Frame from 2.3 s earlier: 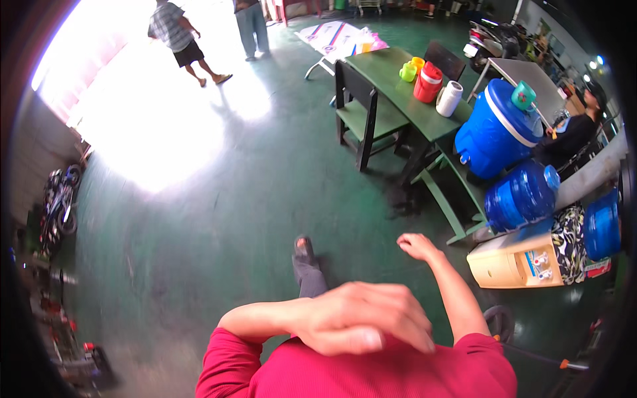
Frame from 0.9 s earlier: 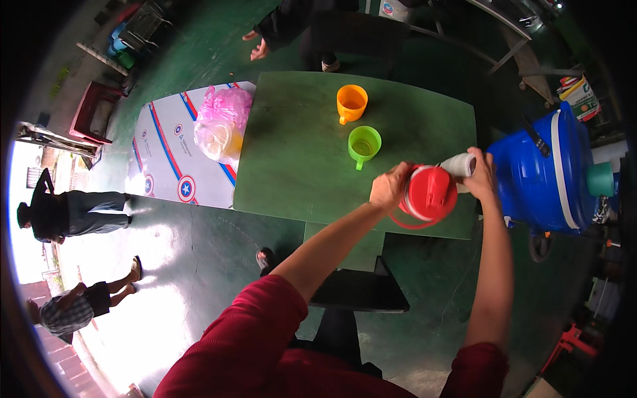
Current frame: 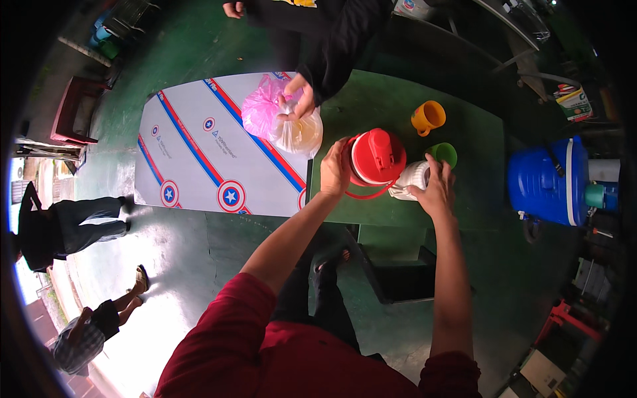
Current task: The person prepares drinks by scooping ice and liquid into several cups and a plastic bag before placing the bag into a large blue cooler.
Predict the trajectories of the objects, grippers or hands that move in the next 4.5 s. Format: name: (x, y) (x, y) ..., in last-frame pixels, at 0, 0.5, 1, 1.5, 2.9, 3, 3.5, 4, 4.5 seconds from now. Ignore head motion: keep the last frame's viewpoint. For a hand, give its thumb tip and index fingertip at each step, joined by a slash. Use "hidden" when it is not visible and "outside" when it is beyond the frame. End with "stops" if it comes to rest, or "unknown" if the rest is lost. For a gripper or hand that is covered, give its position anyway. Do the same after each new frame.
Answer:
red insulated jug: (364, 167) (359, 166) (372, 160) (376, 172) (403, 141) stops
red jug lid: (379, 155) (376, 150) (398, 137) (398, 120) (364, 117) stops
white thermos flask: (410, 181) (415, 184) (415, 184) (415, 184) (360, 180) (358, 173) (351, 169) stops
white thermos lid: (425, 175) (429, 183) (429, 183) hidden (373, 176) (371, 169) (362, 159) (351, 166) (356, 170)
left hand: (346, 150)/(348, 140) (350, 145)/(352, 137) (358, 131)/(360, 129) (388, 104)/(392, 102) (387, 140)/(377, 113) (363, 153)/(356, 118) (372, 189)/(371, 157) (375, 194)/(371, 153) (374, 198)/(366, 152)
right hand: (413, 189)/(429, 156) (363, 141)/(387, 129) (394, 119)/(391, 110) (413, 114)/(409, 117) (357, 198)/(378, 163) (355, 190)/(379, 157) (356, 163)/(376, 154) (360, 181)/(361, 161) (363, 186)/(371, 155)

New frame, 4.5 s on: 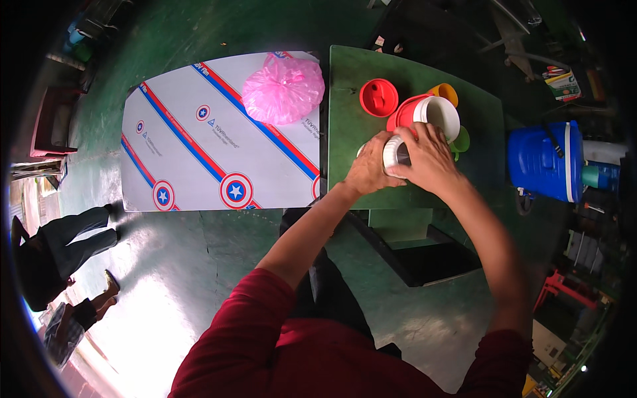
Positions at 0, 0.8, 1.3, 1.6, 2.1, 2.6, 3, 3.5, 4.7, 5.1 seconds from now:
white thermos flask: (378, 156) (383, 158) (396, 157) (388, 148) stops
white thermos lid: (398, 155) (401, 158) (459, 174) (425, 171) hidden hidden hidden hidden hidden hidden
left hand: (400, 181)/(391, 134) (399, 185)/(385, 132) (397, 182)/(381, 126) (303, 110)/(287, 91) (274, 82)/(270, 80) (271, 99)/(273, 79) (283, 98)/(284, 94) stops
right hand: (394, 170)/(400, 137) (380, 169)/(391, 131) (442, 177)/(452, 153) (413, 175)/(429, 178) (405, 222)/(415, 220) (282, 85)/(284, 88) (312, 75)/(309, 80) (287, 88)/(288, 87) (289, 92)/(289, 91) (295, 94)/(296, 93)

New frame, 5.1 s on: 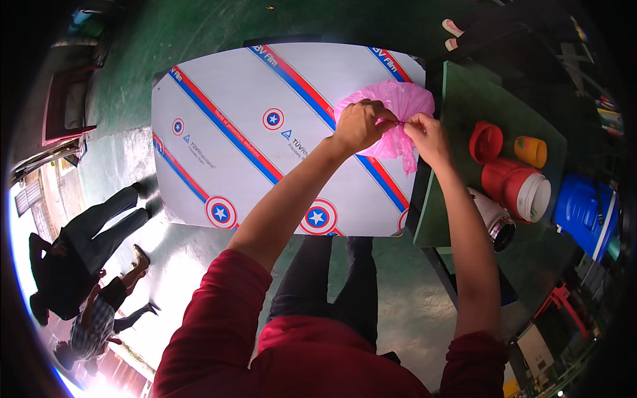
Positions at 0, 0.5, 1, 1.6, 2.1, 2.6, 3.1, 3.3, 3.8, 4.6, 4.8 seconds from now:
green plastic mug: (537, 197) (537, 197) (537, 197) (537, 197) (537, 197) (537, 197) (537, 197) (537, 197) (554, 204) (407, 87) (415, 80)
pink plastic bag of ice: (386, 118) (385, 116) (385, 117) (385, 118) (386, 118) (389, 119) (389, 120) (388, 119) (378, 116) (372, 123) (371, 123)
left hand: (390, 125)/(391, 120) (385, 123)/(385, 120) (390, 125)/(388, 121) (391, 118)/(390, 114) (395, 123)/(392, 119) (384, 118)/(385, 112) (360, 131)/(359, 118) (347, 118)/(356, 112) (316, 115)/(318, 99) (351, 133)/(309, 89) (347, 122)/(323, 104)
right hand: (407, 124)/(407, 121) (402, 123)/(402, 119) (402, 122)/(402, 117) (402, 118)/(403, 114) (415, 120)/(418, 114) (406, 131)/(398, 131) (559, 228)/(562, 221) (517, 210)/(525, 208) (545, 219)/(541, 215) (410, 117)/(412, 113) (414, 110)/(417, 106)

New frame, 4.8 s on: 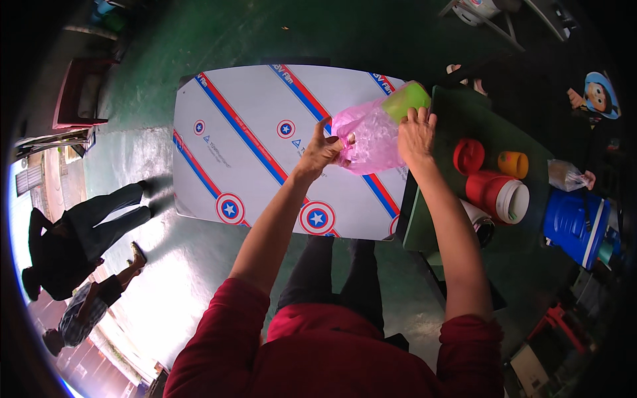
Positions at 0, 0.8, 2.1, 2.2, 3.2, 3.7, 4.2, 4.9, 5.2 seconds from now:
green plastic mug: (406, 102) (397, 109) (471, 166) (487, 175) (529, 224) (533, 222) (376, 128) (366, 129) (353, 141)
pink plastic bag of ice: (368, 137) (381, 126) (381, 138) (381, 138) (381, 138) (381, 138) (375, 140) (369, 135) (367, 138)
left hand: (349, 134)/(329, 120) (380, 81)/(388, 83) (422, 121)/(422, 110) (449, 125)/(450, 116) (531, 179)/(522, 188) (534, 171)/(529, 180) (348, 133)/(337, 128) (379, 86)/(383, 90) (373, 91)/(379, 95)
right hand: (405, 127)/(407, 124) (393, 137)/(394, 137) (485, 195)/(474, 199) (498, 203)/(488, 207) (531, 195)/(529, 198) (534, 207)/(534, 209) (383, 155)/(383, 155) (378, 145)/(374, 145) (363, 158)/(363, 156)

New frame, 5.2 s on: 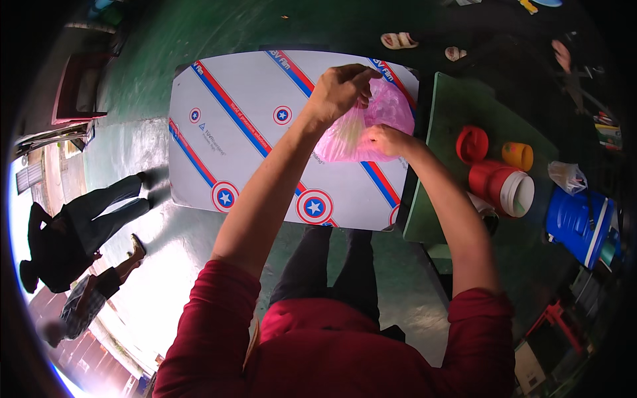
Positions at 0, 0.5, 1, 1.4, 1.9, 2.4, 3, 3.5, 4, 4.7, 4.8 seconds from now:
green plastic mug: (351, 127) (348, 134) (390, 133) (534, 190) (547, 215) (548, 216) (552, 218) (536, 210) (554, 217) (390, 123) (355, 118)
left hand: (370, 72)/(377, 78) (304, 131)/(310, 132) (312, 123)/(302, 110) (556, 171)/(556, 160) (558, 206)/(565, 201) (556, 211)/(561, 211) (566, 185)/(565, 183) (545, 182)/(545, 172) (537, 170)/(536, 171) (337, 143)/(305, 105) (329, 131)/(310, 105)
right hand: (362, 145)/(362, 143) (372, 146)/(366, 149) (415, 158)/(404, 164) (541, 215)/(529, 217) (554, 237)/(543, 236) (554, 237)/(544, 237) (557, 240)/(546, 240) (538, 214)/(537, 219) (537, 203)/(533, 203) (405, 146)/(405, 147) (372, 139)/(374, 139)

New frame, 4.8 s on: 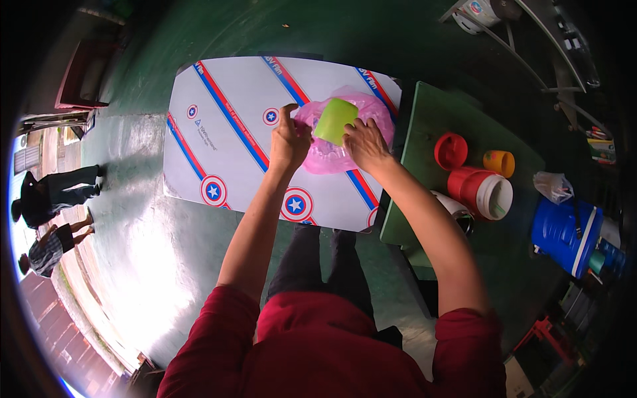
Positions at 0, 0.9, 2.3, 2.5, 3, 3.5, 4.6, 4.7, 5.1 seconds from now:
green plastic mug: (335, 120) (323, 144) (528, 239) (527, 220) (525, 203) (521, 196) (525, 212) (525, 210) (458, 148)
left hand: (309, 130)/(293, 106) (303, 105)/(305, 80) (495, 189)/(495, 182) (488, 195)/(490, 191) (483, 215)/(509, 169) (484, 218)/(507, 169) (493, 200)/(495, 194) (487, 202)/(490, 195) (342, 137)/(310, 96)
right hand: (350, 141)/(352, 141) (344, 154)/(344, 153) (523, 262)/(515, 258) (525, 242)/(518, 240) (519, 218)/(521, 220) (509, 214)/(512, 217) (516, 227)/(518, 227) (519, 224)/(521, 224) (460, 178)/(462, 174)

